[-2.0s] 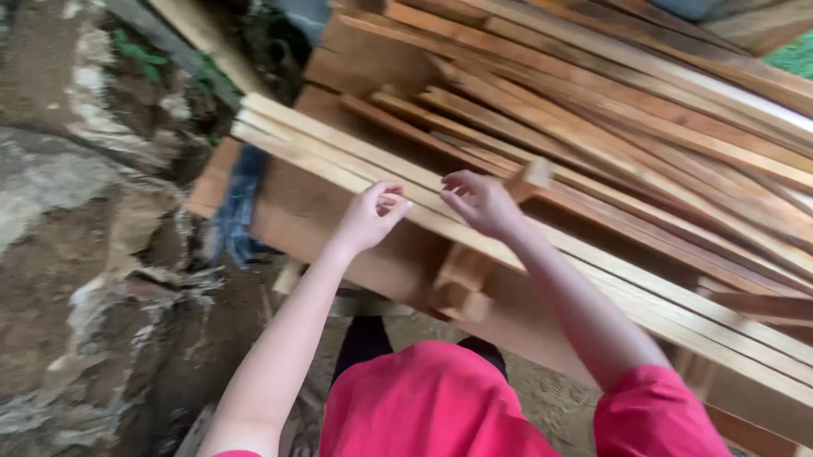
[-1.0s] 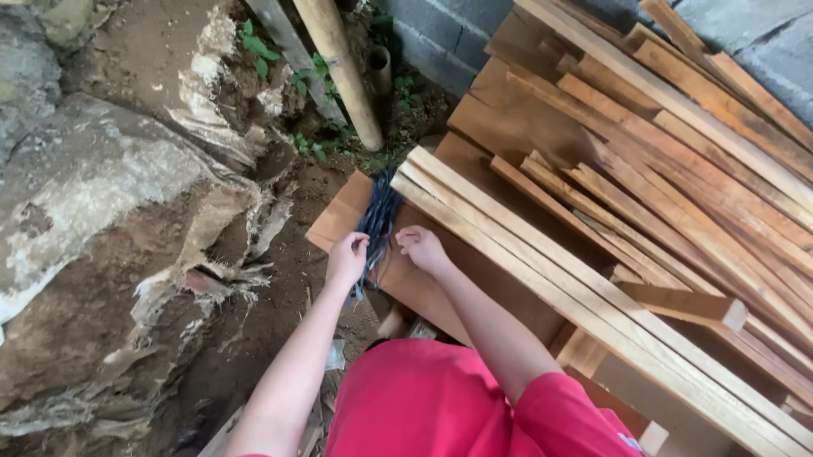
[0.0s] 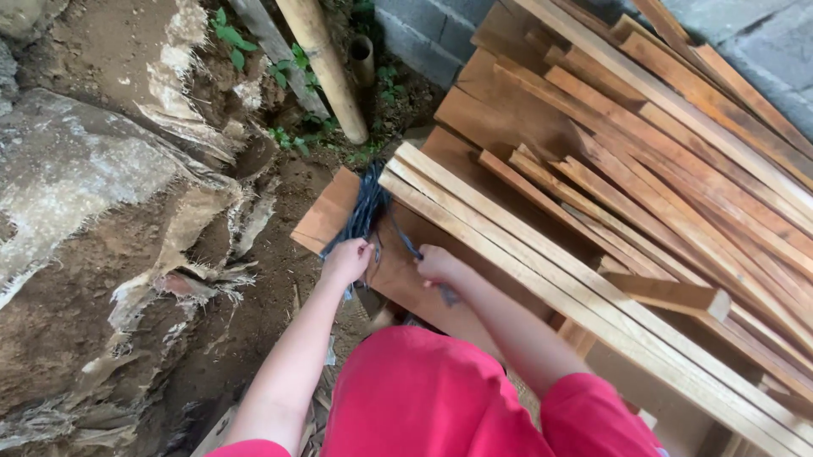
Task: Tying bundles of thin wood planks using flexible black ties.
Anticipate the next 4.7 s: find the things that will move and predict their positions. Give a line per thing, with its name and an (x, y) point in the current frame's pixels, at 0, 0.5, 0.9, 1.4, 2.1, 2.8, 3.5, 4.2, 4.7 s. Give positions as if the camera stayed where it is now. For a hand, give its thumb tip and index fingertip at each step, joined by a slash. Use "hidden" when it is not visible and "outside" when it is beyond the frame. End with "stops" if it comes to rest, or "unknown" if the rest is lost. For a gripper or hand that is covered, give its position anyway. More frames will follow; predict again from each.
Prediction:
black plastic tie: (412, 249) (481, 266) (555, 298) (595, 310) (554, 315) (562, 332) (564, 329) (603, 318) (608, 308)
left hand: (371, 249)/(367, 252) (455, 240)/(461, 251) (565, 295)/(561, 306) (556, 315)/(562, 334) (497, 299)/(515, 291) (515, 320)/(516, 315) (550, 340)/(545, 343) (597, 367)/(602, 365) (618, 341)/(617, 343)
right hand: (422, 264)/(420, 268) (524, 298)/(512, 293) (578, 312)/(566, 299) (621, 286)/(620, 264) (557, 246)/(556, 261) (583, 285)/(579, 296) (588, 321)/(590, 315) (598, 320)/(595, 308) (612, 310)/(603, 305)

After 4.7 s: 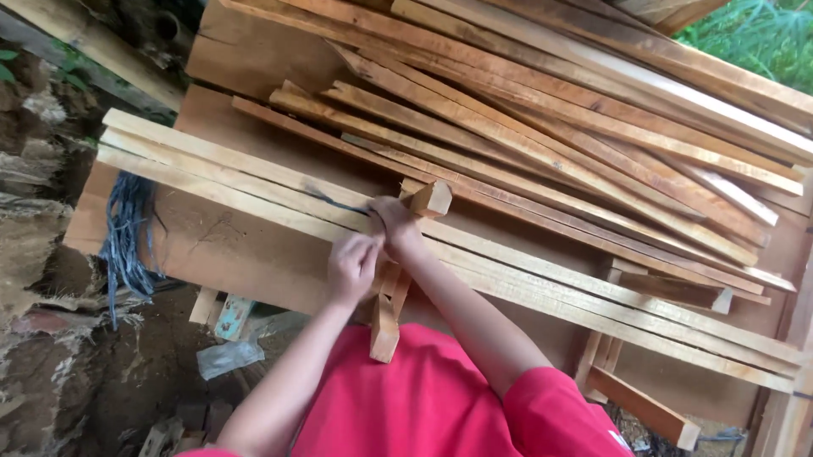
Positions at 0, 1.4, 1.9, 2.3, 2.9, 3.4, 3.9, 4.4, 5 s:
black plastic tie: (366, 213) (368, 221) (364, 213) (365, 213) (368, 211) (368, 214) (367, 220) (372, 234) (372, 239)
left hand: (381, 243)/(382, 246) (378, 218)/(380, 215) (377, 213)/(373, 210) (377, 216)/(376, 216) (375, 214)/(374, 211) (374, 214)/(373, 211) (373, 219)/(372, 231) (387, 236)/(387, 235) (381, 230)/(382, 230)
right hand: (372, 213)/(368, 212) (376, 199)/(375, 213) (380, 215)/(374, 200) (373, 223)/(381, 218) (378, 220)/(382, 211) (389, 218)/(386, 211) (387, 197)/(390, 203) stops

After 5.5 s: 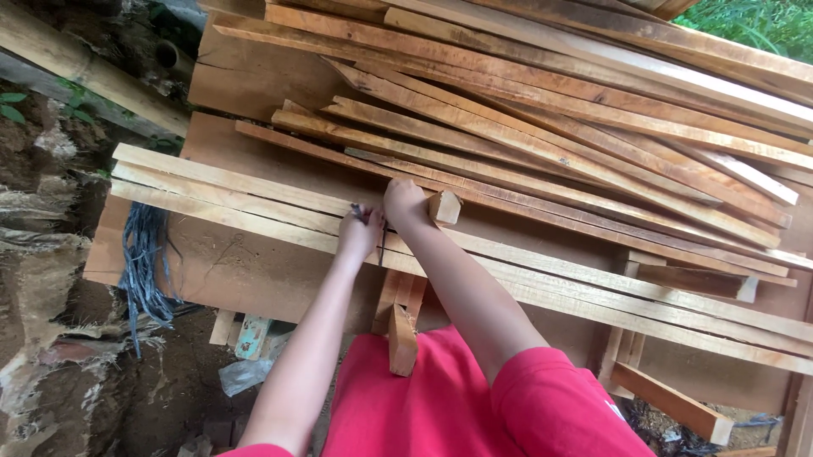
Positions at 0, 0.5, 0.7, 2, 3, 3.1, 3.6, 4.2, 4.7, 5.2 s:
black plastic tie: (382, 234) (388, 228) (383, 233) (395, 258) (385, 215) (384, 218) (383, 229) (387, 192) (393, 204) (391, 206)
left hand: (384, 215)/(382, 218) (385, 241)/(382, 245) (392, 229)/(388, 228) (397, 248)/(398, 249) (392, 230)/(395, 232) (394, 235)/(395, 242) (393, 241)/(393, 244) (390, 183)/(387, 187) (383, 205)/(388, 199) (385, 201)/(389, 195)
right hand: (398, 198)/(398, 204) (399, 188)/(399, 193) (398, 192)/(398, 196) (380, 213)/(396, 200) (384, 203)/(385, 213) (389, 207)/(393, 210) (389, 201)/(388, 208) (383, 199)/(387, 200) (392, 195)/(392, 201) (395, 192)/(393, 203)

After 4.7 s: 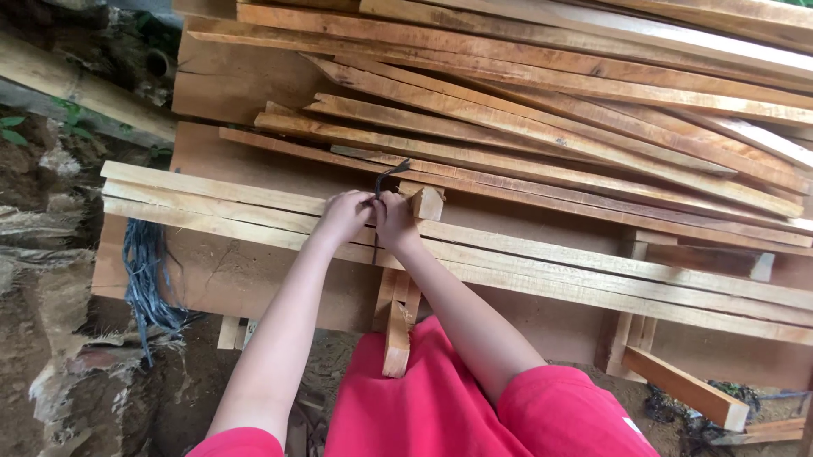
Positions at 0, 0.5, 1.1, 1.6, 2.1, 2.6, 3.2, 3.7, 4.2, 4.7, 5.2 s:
left hand: (368, 208)/(373, 202) (369, 204)/(373, 198) (367, 209)/(366, 205) (371, 212)/(369, 209) (372, 208)/(369, 208) (371, 205)/(369, 205) (371, 199)/(371, 200) (369, 188)/(373, 189) (383, 195)/(378, 198) (385, 197)/(383, 198) (402, 243)/(379, 204)
right hand: (374, 199)/(375, 204) (377, 194)/(377, 206) (376, 199)/(375, 206) (380, 212)/(375, 201) (376, 220)/(382, 210) (385, 217)/(386, 220) (384, 220)/(383, 208) (385, 227)/(389, 222) (387, 220)/(393, 223) (381, 233)/(388, 231) (427, 293)/(443, 230)

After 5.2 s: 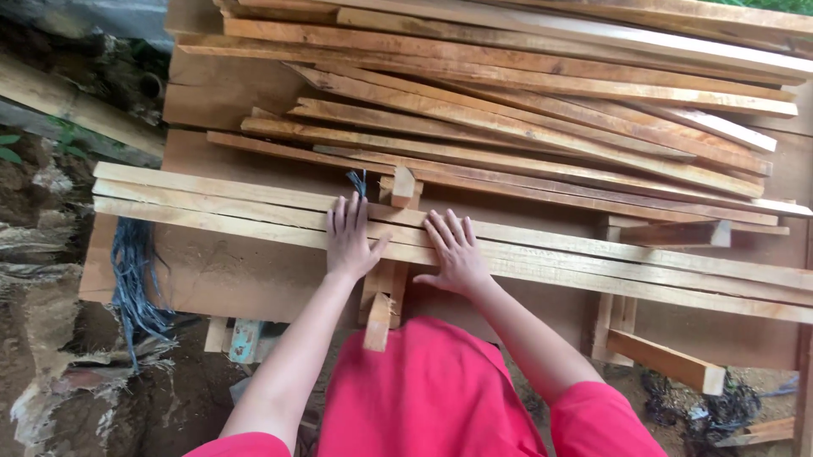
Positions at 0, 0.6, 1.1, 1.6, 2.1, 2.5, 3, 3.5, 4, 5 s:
black plastic tie: hidden hidden hidden hidden hidden hidden hidden (169, 266) (191, 290) (254, 313)
left hand: (389, 237)/(365, 200) (400, 263)/(375, 205) (276, 265)/(268, 247) (120, 297)/(126, 291) (103, 290)/(112, 278) (117, 280)/(114, 278) (109, 277)/(106, 279) (130, 280)/(125, 274) (131, 280)/(136, 283) (304, 349)/(309, 334)
right hand: (414, 284)/(427, 222) (426, 275)/(431, 220) (328, 232)/(323, 227) (142, 259)/(156, 250) (135, 261)/(156, 256) (167, 265)/(176, 256) (114, 267)/(138, 266) (170, 274)/(179, 272) (193, 301)/(195, 305) (245, 316)/(238, 310)

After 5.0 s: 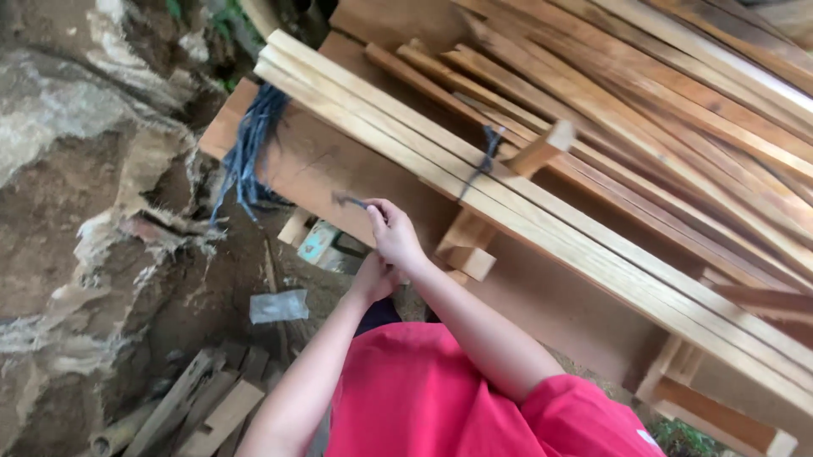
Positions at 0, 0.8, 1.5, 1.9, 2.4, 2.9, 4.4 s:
black plastic tie: (372, 216) (623, 307) (571, 322) (571, 355) (560, 351) (564, 347) (619, 326)
left hand: (398, 271)/(403, 261) (608, 281)/(613, 279) (644, 252)/(631, 249) (653, 285)/(610, 272) (658, 295)/(617, 283) (620, 293)/(602, 292) (650, 279)/(642, 276)
right hand: (371, 211)/(364, 204) (627, 310)/(611, 306) (582, 324)/(577, 313) (590, 320)/(577, 313) (580, 316)/(570, 309) (580, 320)/(571, 316) (618, 320)/(602, 330)

